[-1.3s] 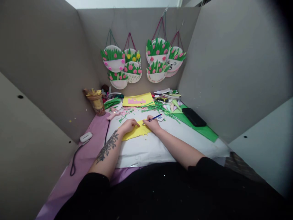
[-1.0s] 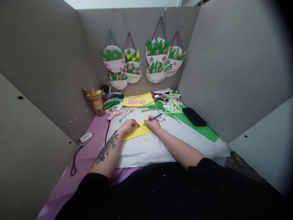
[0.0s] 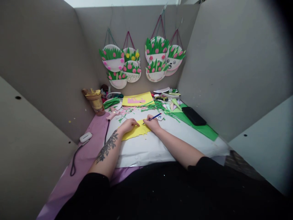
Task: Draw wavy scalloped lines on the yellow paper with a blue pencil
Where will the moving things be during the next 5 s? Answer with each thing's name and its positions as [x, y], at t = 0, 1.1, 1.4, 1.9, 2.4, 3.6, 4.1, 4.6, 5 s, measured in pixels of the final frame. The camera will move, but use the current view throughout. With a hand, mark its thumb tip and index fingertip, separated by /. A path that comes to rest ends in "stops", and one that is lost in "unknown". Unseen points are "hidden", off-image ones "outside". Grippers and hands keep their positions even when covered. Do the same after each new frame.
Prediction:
blue pencil: [153, 118] [155, 117] [155, 117] [154, 117] [154, 118] [151, 125] [149, 127] stops
small white card with blue drawing: [160, 118] [160, 118] [160, 118] [160, 118] [160, 118] [147, 121] [145, 123] stops
right hand: [145, 120]/[148, 122] [147, 121]/[150, 122] [147, 121]/[150, 122] [147, 122]/[150, 122] [147, 123]/[149, 123] [147, 124]/[146, 119] [148, 125]/[143, 121] stops

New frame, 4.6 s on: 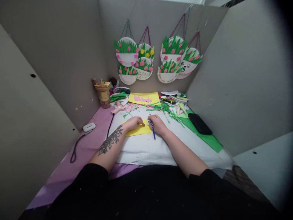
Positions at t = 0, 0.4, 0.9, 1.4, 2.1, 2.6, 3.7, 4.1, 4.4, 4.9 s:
blue pencil: [152, 128] [152, 128] [151, 127] [151, 127] [151, 127] [155, 126] [162, 122] [160, 118] stops
small white card with blue drawing: [149, 122] [149, 122] [149, 122] [149, 122] [149, 122] [151, 122] [160, 122] [161, 121] [162, 121] [164, 120]
left hand: [137, 123]/[145, 126] [137, 123]/[145, 125] [138, 124]/[145, 126] [137, 124]/[145, 126] [137, 124]/[145, 126] [137, 124]/[145, 126] [138, 122]/[143, 124] [137, 122]/[141, 118] [137, 122]/[141, 119] [137, 123]/[144, 125]
right hand: [152, 125]/[147, 120] [151, 124]/[146, 120] [150, 123]/[146, 119] [150, 123]/[146, 119] [150, 124]/[146, 119] [153, 125]/[150, 120] [158, 119]/[159, 116] [159, 110]/[150, 114] [162, 110]/[151, 113] [148, 118]/[153, 121]

